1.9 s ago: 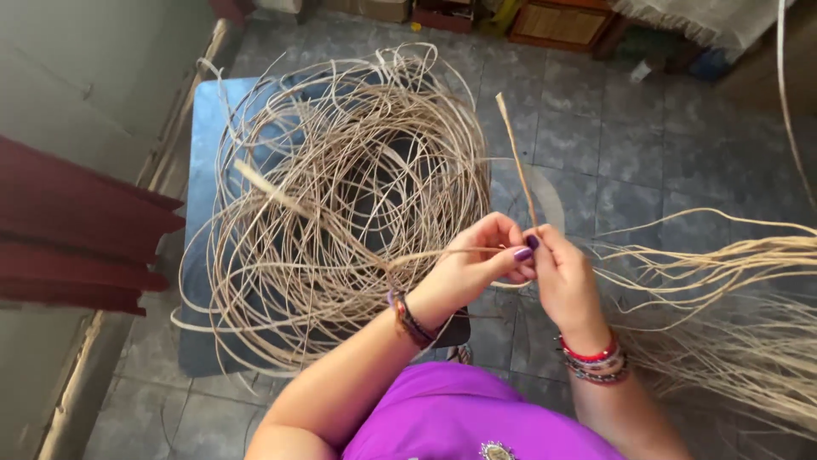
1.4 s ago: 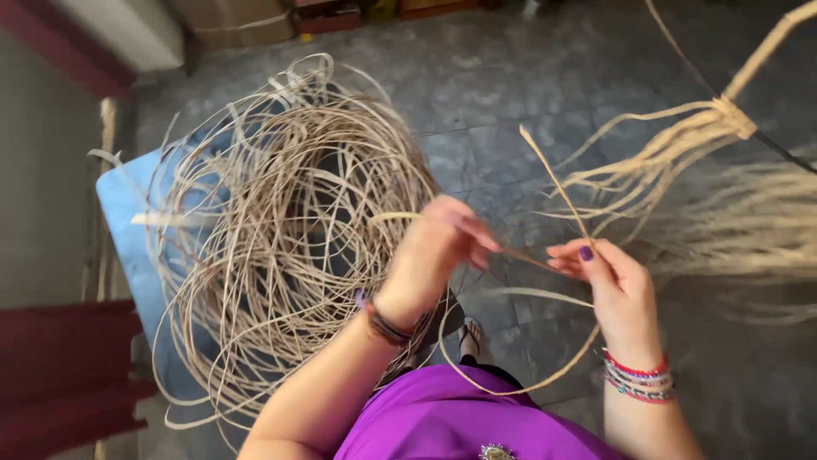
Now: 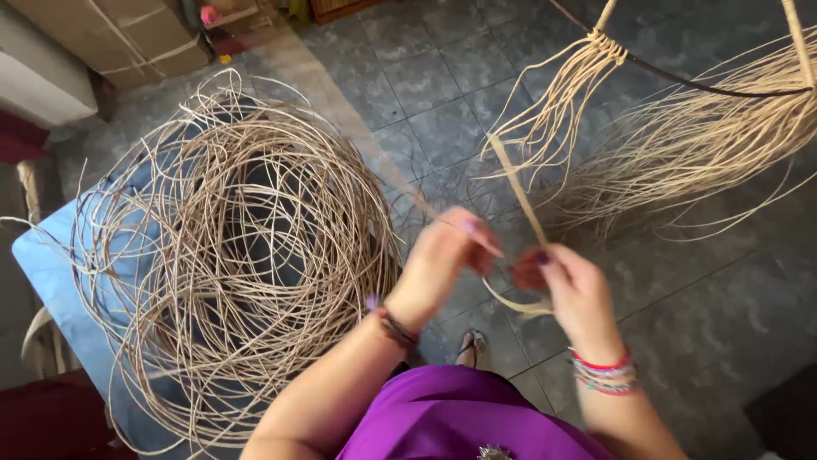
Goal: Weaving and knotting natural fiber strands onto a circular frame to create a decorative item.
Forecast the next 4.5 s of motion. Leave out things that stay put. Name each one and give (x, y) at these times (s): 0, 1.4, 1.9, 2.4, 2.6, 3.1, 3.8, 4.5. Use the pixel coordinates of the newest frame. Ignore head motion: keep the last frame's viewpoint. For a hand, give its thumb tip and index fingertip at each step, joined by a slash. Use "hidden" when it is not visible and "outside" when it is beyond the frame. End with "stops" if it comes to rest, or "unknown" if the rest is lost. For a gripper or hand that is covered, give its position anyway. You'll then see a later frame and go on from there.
thin tan fiber strand: (523, 308) (635, 347) (749, 301) (730, 253) (713, 269) (712, 230) (669, 179) (632, 144)
left hand: (457, 215)/(474, 233) (619, 222)/(638, 236) (658, 264)/(646, 263) (588, 237)/(589, 233) (666, 283)/(692, 221) (632, 242)/(647, 195) (666, 204)/(667, 176) (566, 129)/(573, 128)
right hand: (538, 261)/(523, 261) (646, 306)/(634, 312) (730, 309)/(721, 304) outside/(807, 301) (736, 277)/(726, 273) (733, 236)/(719, 237) (672, 188)/(663, 191) (697, 165)/(666, 160)

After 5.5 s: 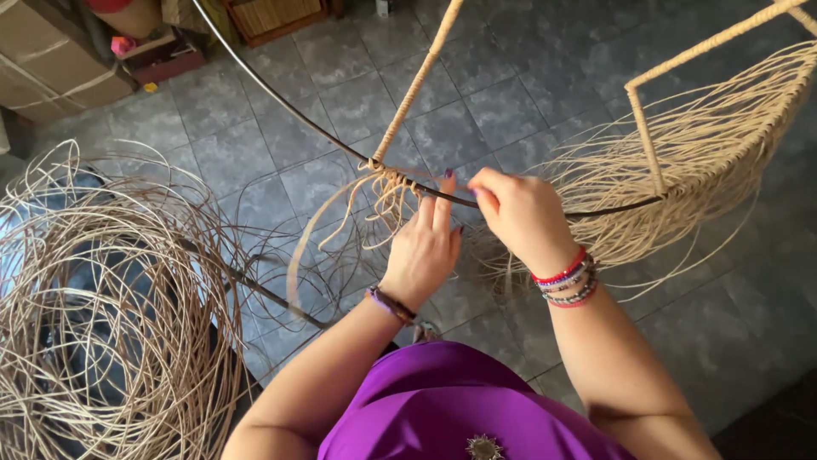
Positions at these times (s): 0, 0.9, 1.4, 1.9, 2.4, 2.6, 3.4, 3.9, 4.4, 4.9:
thin tan fiber strand: (462, 194) (500, 263) (485, 228) (479, 230) (482, 222) (476, 231) (452, 236) (445, 242) (442, 277) (446, 271)
left hand: (457, 231)/(448, 186) (493, 217)/(487, 201) (476, 268)/(477, 255) (396, 225)/(392, 226) (339, 186)/(326, 174) (464, 214)/(467, 197) (438, 241)/(447, 235) (350, 278)/(364, 227) (437, 263)/(467, 255) (430, 134)/(423, 184)
right hand: (482, 188)/(477, 187) (511, 250)/(505, 239) (508, 255)/(500, 258) (495, 251)/(488, 251) (502, 250)/(490, 253) (498, 253)/(480, 254) (463, 264)/(443, 261) (455, 273)/(436, 268) (468, 264)/(454, 261) (473, 270)/(450, 279)

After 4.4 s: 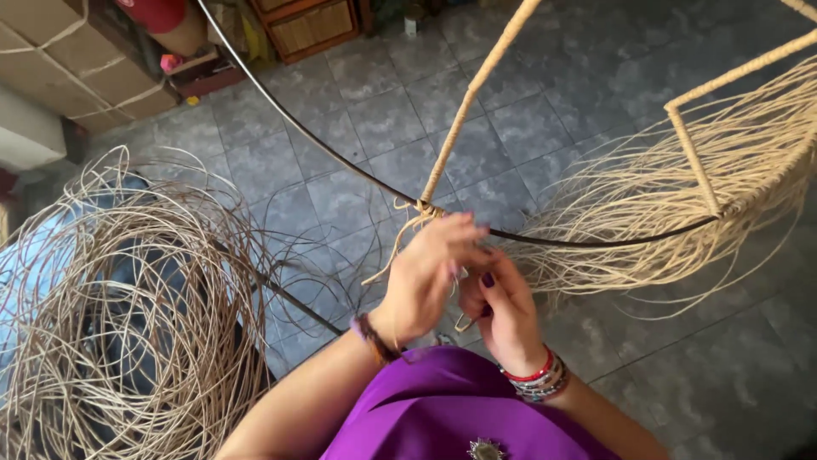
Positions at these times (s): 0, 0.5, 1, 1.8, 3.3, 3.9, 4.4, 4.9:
thin tan fiber strand: (460, 284) (463, 278) (454, 260) (436, 276) hidden hidden hidden hidden
thin tan fiber strand: hidden hidden hidden hidden hidden (168, 334) (151, 340) (150, 390)
left hand: (455, 268)/(484, 263) (451, 144)/(443, 191) (424, 135)/(428, 183) (434, 331)/(422, 351) (115, 383)/(117, 352) (115, 390)/(161, 380) (153, 372)/(193, 343) (10, 403)/(34, 360)
right hand: (486, 273)/(472, 270) (490, 279)/(467, 287) (467, 291)/(449, 294) (463, 267)/(463, 257) (192, 360)/(169, 344) (171, 331)/(155, 329) (128, 335)/(139, 339) (224, 374)/(243, 386)

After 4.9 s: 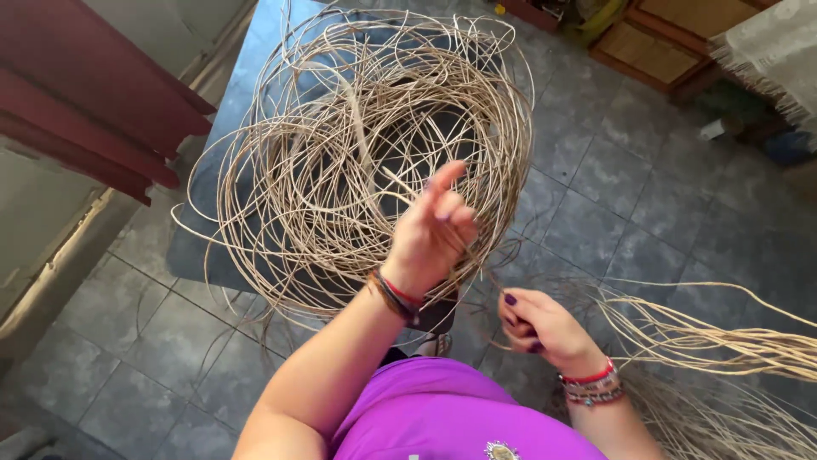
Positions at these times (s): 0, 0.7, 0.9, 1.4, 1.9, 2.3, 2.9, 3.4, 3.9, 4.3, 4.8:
thin tan fiber strand: (479, 262) (478, 258) (462, 262) (427, 264) (432, 273) (410, 303) (502, 395) outside outside outside outside
left hand: (427, 184)/(457, 170) (395, 181)/(418, 198) (447, 212)/(464, 246) (425, 294)/(424, 304) (419, 254)/(422, 280) (426, 231)/(465, 230) (524, 318)/(535, 347) (592, 437)/(609, 450) outside outside outside
right hand: (506, 296)/(513, 319) (517, 288)/(506, 296) (474, 283)/(468, 272) (444, 238)/(430, 217) (450, 260)/(437, 234) (422, 320)/(414, 308) (469, 415)/(456, 416) outside outside outside outside

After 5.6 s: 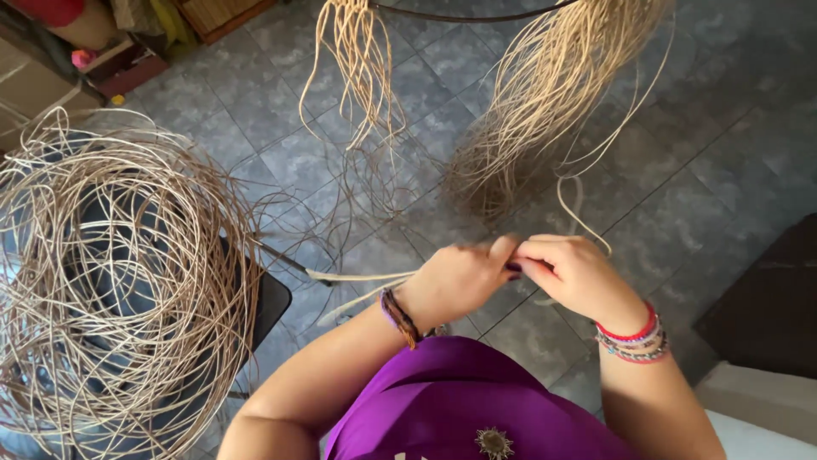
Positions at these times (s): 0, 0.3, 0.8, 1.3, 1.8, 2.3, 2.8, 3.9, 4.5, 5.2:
thin tan fiber strand: (513, 266) (526, 230) (525, 231) (507, 239) (482, 226) (414, 166) (467, 72) (439, 41) (441, 53) (443, 42)
left hand: (506, 276)/(511, 235) (404, 238)/(403, 235) (439, 251)/(442, 250) (474, 250)/(470, 250) (471, 240)/(470, 220) (344, 170)/(349, 169) (362, 116)/(366, 91) (451, 80)/(450, 77) (422, 1)/outside (435, 64)/(449, 38)
right hand: (523, 263)/(515, 267) (616, 246)/(603, 255) (577, 239)/(566, 243) (527, 237)/(520, 240) (488, 223)/(481, 224) (483, 186)/(473, 186) (535, 78)/(514, 84) (456, 81)/(436, 76) (456, 77)/(449, 72) (456, 81)/(448, 76)

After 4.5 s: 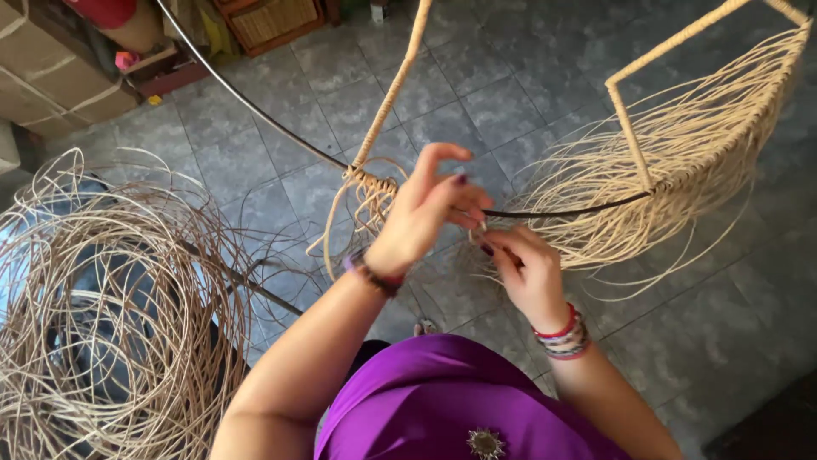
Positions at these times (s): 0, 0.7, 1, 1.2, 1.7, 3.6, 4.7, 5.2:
thin tan fiber strand: (477, 230) (483, 210) (470, 229) (458, 222) (469, 213) (460, 218) (431, 216) (431, 222)
left hand: (464, 191)/(471, 162) (467, 259)/(488, 236) (437, 249)/(410, 249) (360, 210)/(343, 234) (456, 197)/(449, 192) (343, 199)/(346, 187) (386, 236)/(402, 205) (434, 157)/(435, 206)
right hand: (490, 243)/(483, 237) (490, 233)/(482, 228) (488, 231)/(476, 237) (479, 227)/(468, 225) (489, 221)/(478, 225) (476, 237)/(458, 233) (439, 238)/(415, 232) (446, 249)/(434, 244)

